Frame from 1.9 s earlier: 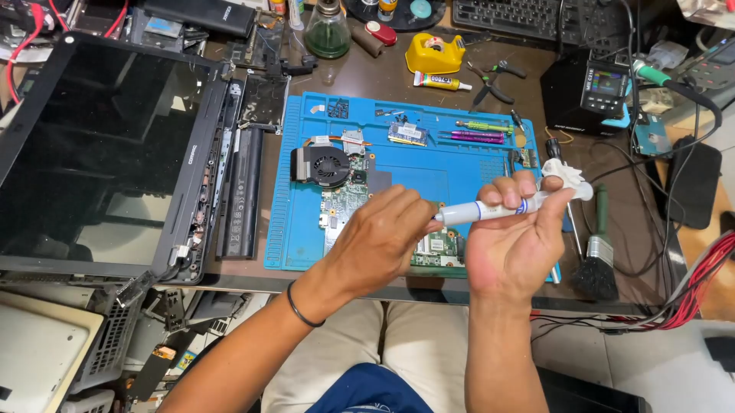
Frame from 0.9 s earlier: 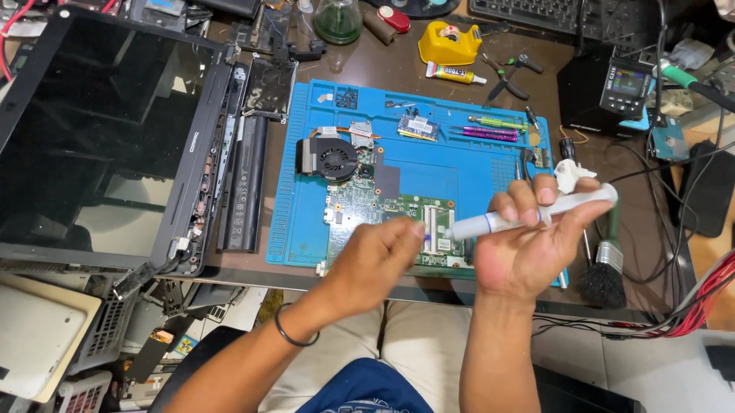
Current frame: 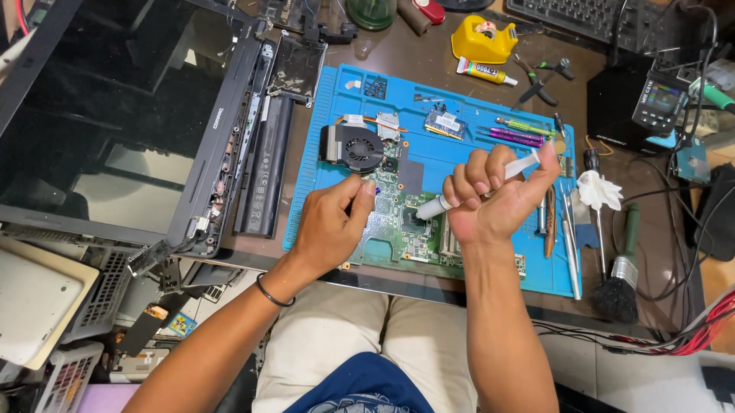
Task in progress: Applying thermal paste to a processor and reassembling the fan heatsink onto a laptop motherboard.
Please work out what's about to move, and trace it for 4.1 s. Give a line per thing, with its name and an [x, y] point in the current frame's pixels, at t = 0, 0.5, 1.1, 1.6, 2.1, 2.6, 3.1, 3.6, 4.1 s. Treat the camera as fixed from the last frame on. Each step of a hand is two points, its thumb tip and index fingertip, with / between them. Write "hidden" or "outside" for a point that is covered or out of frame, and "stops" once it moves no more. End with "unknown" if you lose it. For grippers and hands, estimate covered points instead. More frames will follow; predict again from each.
white thermal paste syringe: [477, 187] [468, 189] [470, 186] [475, 187] [478, 186] [473, 187] [512, 191] [479, 194] [474, 196]
small blue syringe cap: [377, 190] [378, 191] [378, 191] [388, 195] [389, 195] [394, 198] [397, 207] [402, 213] [399, 213]
left hand: [369, 185]/[368, 214] [369, 187]/[367, 215] [370, 186]/[369, 212] [386, 197]/[383, 202] [386, 199]/[383, 203] [388, 201]/[387, 203] [396, 213]/[394, 203] stops
right hand: [557, 150]/[501, 189] [538, 151]/[488, 194] [547, 155]/[488, 191] [564, 160]/[497, 185] [567, 157]/[503, 184] [551, 160]/[483, 188] [620, 189]/[535, 198] [564, 185]/[510, 186] [562, 189]/[503, 195]

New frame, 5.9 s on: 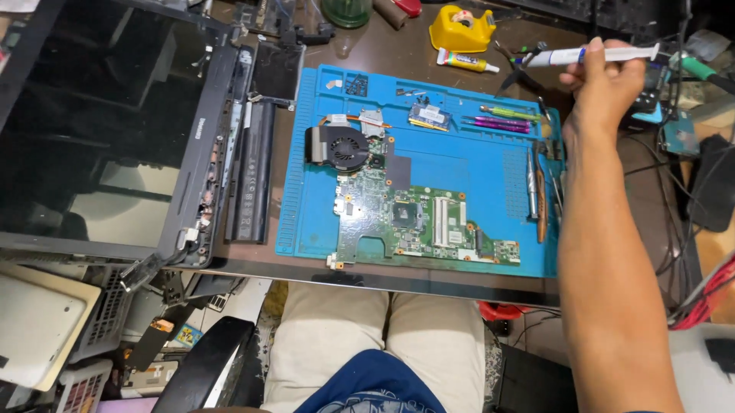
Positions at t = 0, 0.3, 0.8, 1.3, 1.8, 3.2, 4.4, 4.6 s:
white thermal paste syringe: [588, 55] [529, 62] [499, 82] stops
small blue syringe cap: [518, 61] [467, 70] [445, 74] [450, 61] stops
white tissue: [587, 171] [587, 171] [587, 171] [587, 171] [602, 162] [466, 287] [469, 288] [480, 290]
right hand: [598, 42]/[609, 47] [536, 55]/[549, 57] [524, 75]/[528, 80] [583, 89]/[577, 94] [584, 177]/[591, 159] [468, 301]/[474, 258] [488, 293]/[484, 267] [480, 306]/[491, 243]

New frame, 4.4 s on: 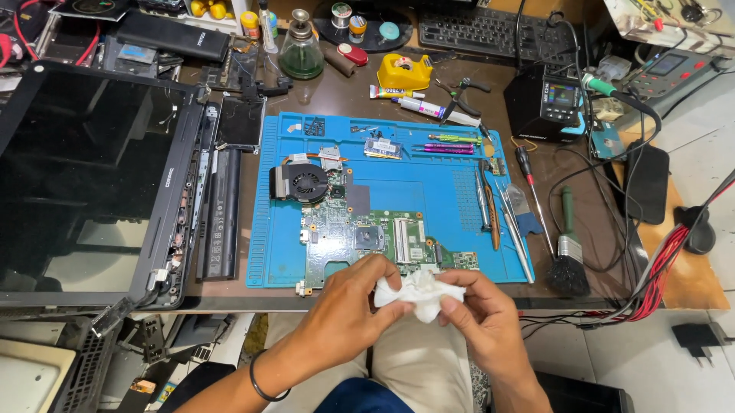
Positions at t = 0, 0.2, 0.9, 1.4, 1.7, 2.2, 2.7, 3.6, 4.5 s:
white tissue: [418, 294] [424, 293] [410, 289] [431, 276] [428, 289] [412, 291] [415, 285] [414, 314] [415, 319]
left hand: [411, 311]/[390, 290] [410, 300]/[393, 293] [385, 276]/[371, 281] [396, 285]/[383, 284] [372, 293]/[396, 253] [401, 275]/[401, 276] [411, 294]/[408, 228] [408, 295]/[401, 290] [394, 294]/[400, 293]
right hand: [446, 300]/[442, 278] [435, 312]/[443, 254] [456, 294]/[447, 254] [444, 293]/[460, 243] [485, 284]/[493, 232] [424, 298]/[423, 268] [445, 290]/[445, 264] [429, 299]/[431, 285] [442, 318]/[422, 303]

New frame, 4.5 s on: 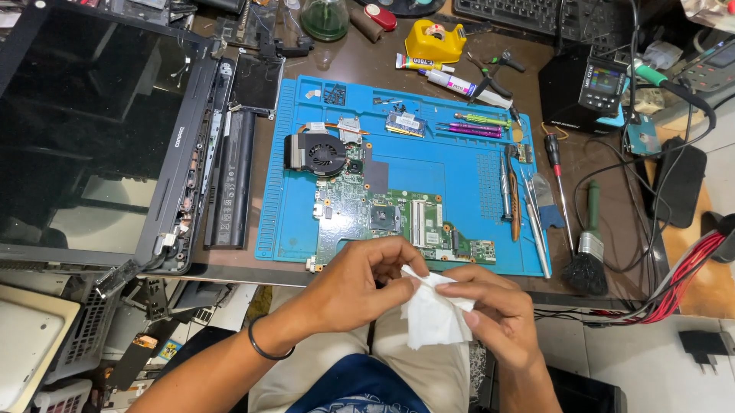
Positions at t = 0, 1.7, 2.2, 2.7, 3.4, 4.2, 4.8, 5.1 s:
white tissue: [436, 310] [424, 251] [397, 232] [386, 218] [404, 224] [383, 215] [439, 238] [426, 289]
right hand: [461, 309]/[441, 291] [414, 240]/[412, 229] [392, 220]/[383, 216] [393, 227]/[382, 215] [409, 219]/[395, 212] [398, 215]/[385, 213] [421, 225]/[426, 215] [420, 279]/[414, 270]

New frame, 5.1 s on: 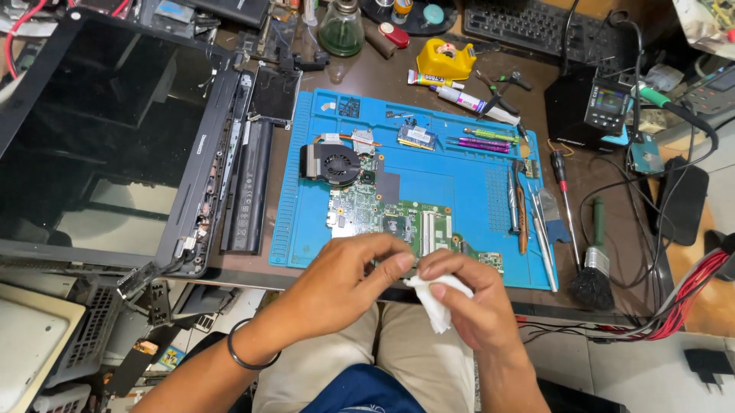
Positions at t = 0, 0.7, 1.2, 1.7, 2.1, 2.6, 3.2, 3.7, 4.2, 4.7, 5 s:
white tissue: [439, 298] [431, 288] [424, 299] [432, 220] [398, 213] [414, 213] [411, 238] [416, 239] [412, 239] [423, 227] [411, 227]
left hand: [409, 258]/[412, 268] [411, 275]/[415, 270] [413, 288]/[403, 280] [367, 250]/[367, 246] [361, 257]/[357, 253] stops
right hand: [433, 288]/[427, 279] [431, 283]/[422, 269] [397, 319]/[422, 283] [425, 221]/[411, 207] [401, 217]/[383, 214] [423, 219]/[404, 213] [414, 242]/[396, 241] [422, 245]/[403, 236] [419, 246]/[403, 235] [427, 237]/[411, 222] [414, 235]/[400, 220]

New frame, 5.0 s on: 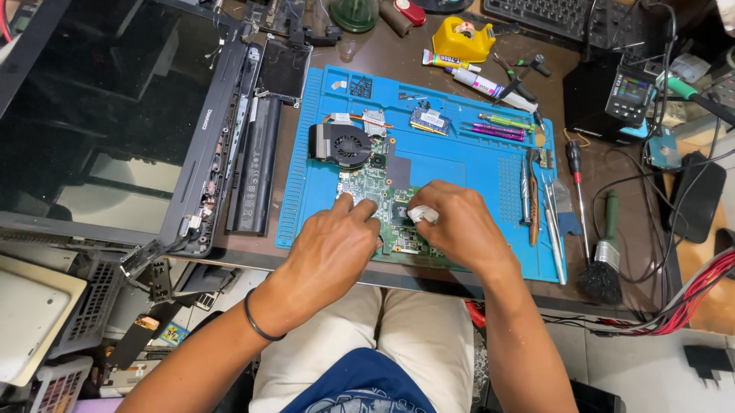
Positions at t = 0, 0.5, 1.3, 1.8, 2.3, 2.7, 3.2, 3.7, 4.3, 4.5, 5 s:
white tissue: [423, 215] [418, 223] [411, 219] [578, 196] [597, 169] [567, 167] [588, 170] stops
black fan heatsink assembly: [347, 143] [347, 143] [347, 143] [347, 143] [347, 143] [347, 143] [349, 145] [351, 144] [370, 242] [377, 253] [370, 256]
left hand: [373, 244]/[365, 238] [373, 245]/[366, 237] [372, 245]/[365, 241] [371, 237]/[362, 237] [375, 240]/[366, 236] [359, 190]/[360, 157] [353, 180]/[352, 111] [355, 181]/[357, 98] [375, 286]/[390, 190] [384, 304]/[398, 201] [371, 293]/[393, 208]
right hand: [424, 223]/[411, 207] [421, 232]/[406, 217] [410, 225]/[394, 216] [567, 197]/[570, 185] [585, 170]/[594, 156] [557, 169]/[567, 163] [516, 216]/[522, 195] [508, 237]/[514, 218] [451, 261]/[456, 241] [405, 275]/[420, 256] [392, 284]/[397, 292]

